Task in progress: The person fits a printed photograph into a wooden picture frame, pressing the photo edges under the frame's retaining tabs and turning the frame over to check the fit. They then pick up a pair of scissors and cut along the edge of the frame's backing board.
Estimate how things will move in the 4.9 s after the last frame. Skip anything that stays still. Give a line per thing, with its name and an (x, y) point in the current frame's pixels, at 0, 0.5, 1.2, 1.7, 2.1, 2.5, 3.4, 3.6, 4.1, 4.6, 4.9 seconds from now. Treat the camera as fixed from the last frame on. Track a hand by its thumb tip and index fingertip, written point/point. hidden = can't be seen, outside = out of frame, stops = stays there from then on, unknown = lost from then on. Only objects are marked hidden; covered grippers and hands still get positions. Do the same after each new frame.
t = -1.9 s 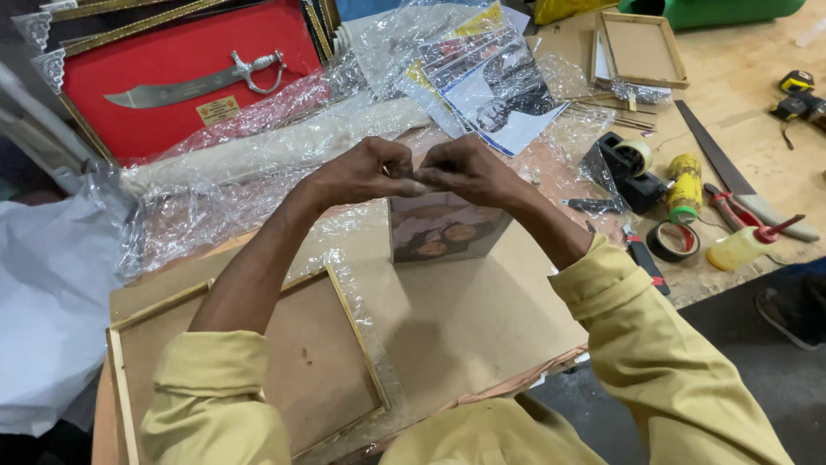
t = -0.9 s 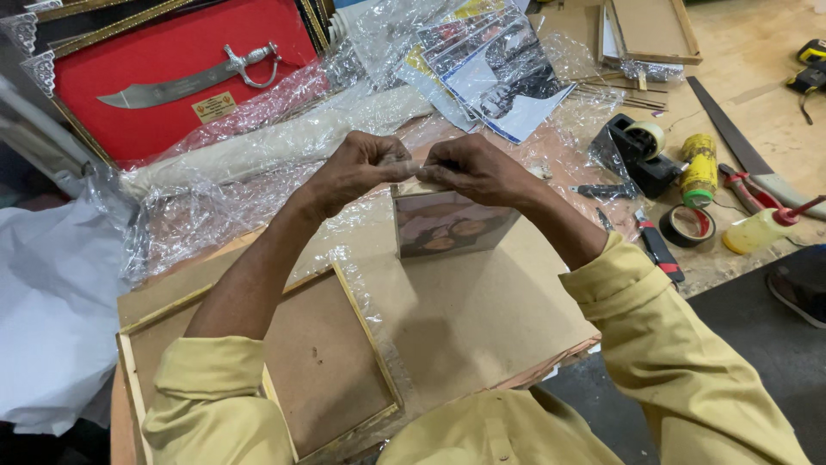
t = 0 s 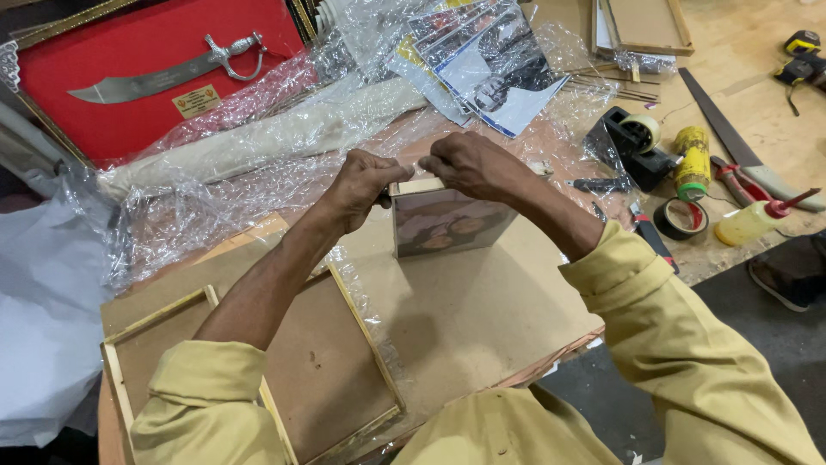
wood-framed photo of two faces: (449, 217) (455, 214) (458, 217) (453, 221) (451, 215) (453, 214) (447, 217) (439, 217) (439, 212) (430, 207) (435, 200)
left hand: (409, 171)/(396, 190) (373, 148)/(356, 147) (446, 191)/(451, 154) (499, 195)/(476, 192) (494, 162)/(482, 170) (500, 150)/(481, 163) (488, 168)/(465, 183) (483, 165)/(466, 178) (475, 162)/(469, 172) (510, 159)/(504, 149) (490, 174)/(485, 150)
right hand: (421, 163)/(445, 174) (415, 192)/(420, 162) (525, 160)/(514, 146) (522, 145)/(517, 126) (520, 158)/(508, 124) (515, 159)/(515, 156) (501, 159)/(502, 168) (518, 146)/(519, 113) (512, 173)/(511, 141) (511, 157)/(509, 138) (509, 157)/(516, 134)

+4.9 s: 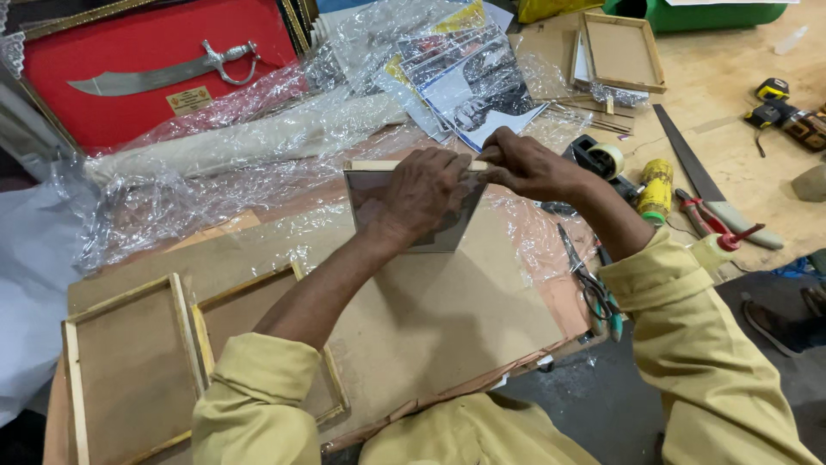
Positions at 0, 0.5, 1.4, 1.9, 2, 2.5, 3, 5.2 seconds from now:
wood-framed photo of two faces: (413, 209) (426, 200) (392, 203) (421, 210) (412, 209) (425, 206) (410, 214) (697, 89)
left hand: (465, 188)/(462, 165) (387, 160)/(382, 147) (362, 152)/(359, 133) (437, 189)/(447, 156) (408, 176)/(415, 159) (387, 186)/(386, 166) (390, 213)/(384, 178) unknown
right hand: (484, 173)/(492, 153) (450, 173)/(442, 123) (468, 178)/(465, 154) (466, 181)/(473, 173) (471, 179)/(477, 167) (495, 187)/(505, 161) (449, 216)/(452, 199) (703, 104)/(726, 67)

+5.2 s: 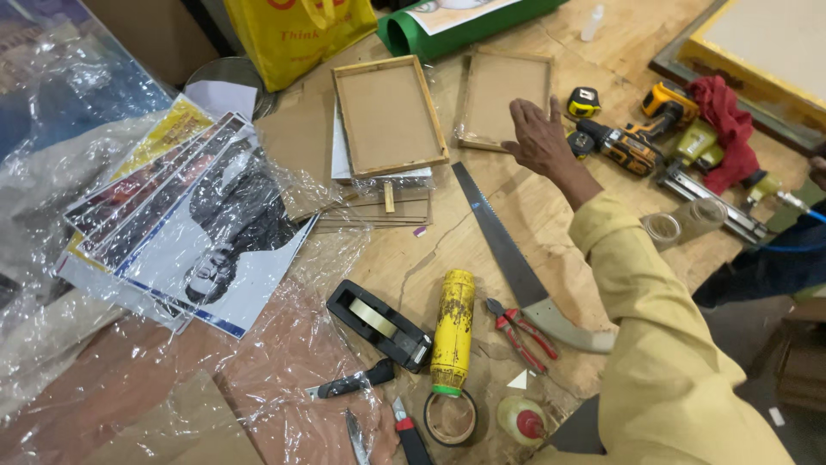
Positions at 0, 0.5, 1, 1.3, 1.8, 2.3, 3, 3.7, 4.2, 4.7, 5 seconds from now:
right hand: (500, 140)/(504, 97) (378, 160)/(384, 138) (353, 236)/(327, 214) (328, 402)/(277, 391) outside outside outside outside (341, 450)/(334, 422) (293, 397)/(236, 394) (291, 411)/(244, 397)

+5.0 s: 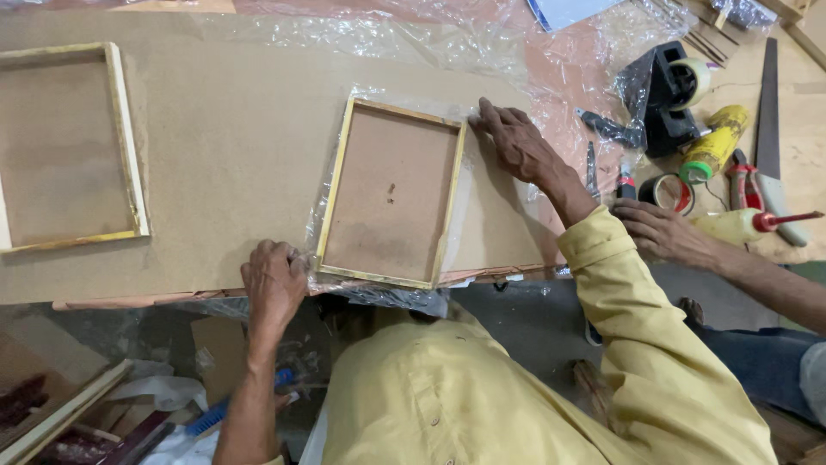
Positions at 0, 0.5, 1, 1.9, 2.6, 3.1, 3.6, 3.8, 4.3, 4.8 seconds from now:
wood-framed photo of three people in colorful clothes: (392, 194) (384, 175) (384, 168) (387, 171) (388, 170) (389, 169) (389, 169) (389, 169) (392, 169) (396, 169)
left hand: (301, 257)/(293, 257) (282, 126)/(280, 112) (288, 127)/(285, 115) (291, 203)/(293, 182) (283, 209)/(280, 189) (364, 256)/(360, 240) (357, 242)/(360, 232) (360, 239)/(362, 230) (367, 231)/(362, 226) (370, 203)/(371, 201)
right hand: (496, 141)/(484, 99) (494, 256)/(493, 218) (490, 277)/(515, 255) (467, 264)/(493, 237) (453, 268)/(478, 243) (440, 254)/(445, 249) (406, 255)/(412, 239) (402, 245)/(407, 226) (410, 236)/(419, 212) (399, 228)/(407, 209)

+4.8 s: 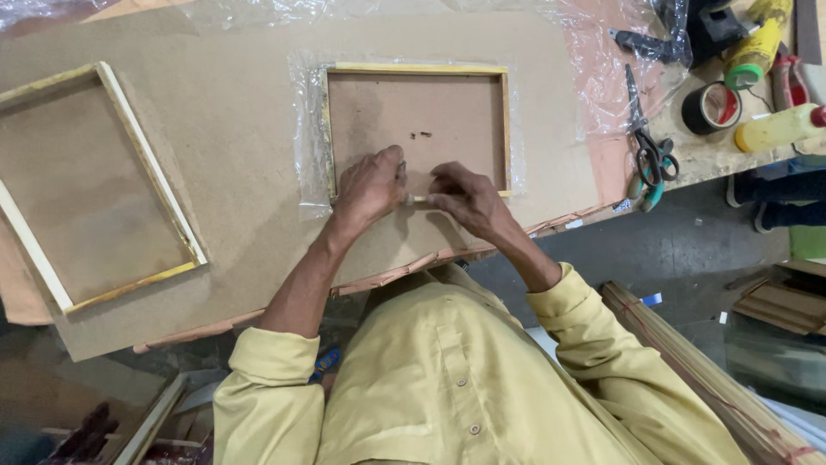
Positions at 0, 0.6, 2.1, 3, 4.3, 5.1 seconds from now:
left hand: (397, 176)/(397, 174) (341, 214)/(326, 197) (339, 203)/(326, 195) (390, 239)/(365, 190) (397, 238)/(378, 192) (425, 243)/(415, 197)
right hand: (436, 195)/(439, 175) (426, 195)/(425, 189) (429, 197)/(430, 192) (468, 192)/(472, 169) (505, 195)/(516, 176) (506, 193)/(516, 178)

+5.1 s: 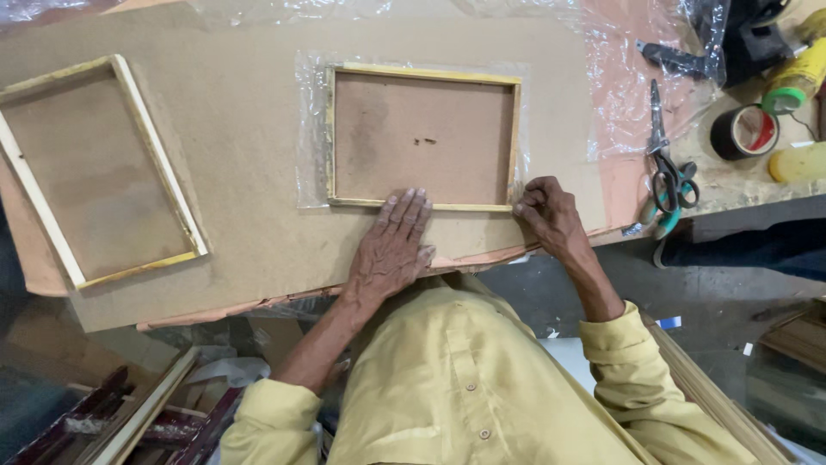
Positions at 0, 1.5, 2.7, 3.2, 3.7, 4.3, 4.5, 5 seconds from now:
wood-framed photo of three people in colorful clothes: (423, 139) (427, 132) (463, 54) (420, 29) (385, 72) (396, 64) (397, 91) (450, 113)
clear plastic film sheet: hidden hidden hidden (404, 173) (463, 138) (421, 219) (408, 244) hidden
left hand: (430, 248)/(423, 201) (417, 192)/(416, 181) outside (455, 50)/outside (440, 52)/(403, 53) (362, 82)/(357, 57) (355, 116)/(345, 91) (439, 80)/outside
right hand: (518, 205)/(530, 190) (557, 201)/(575, 183) (510, 141)/(505, 163) (484, 139)/(479, 151) (510, 168)/(510, 180) (500, 101)/(480, 103) (476, 82)/(479, 72) (477, 81)/(473, 37)

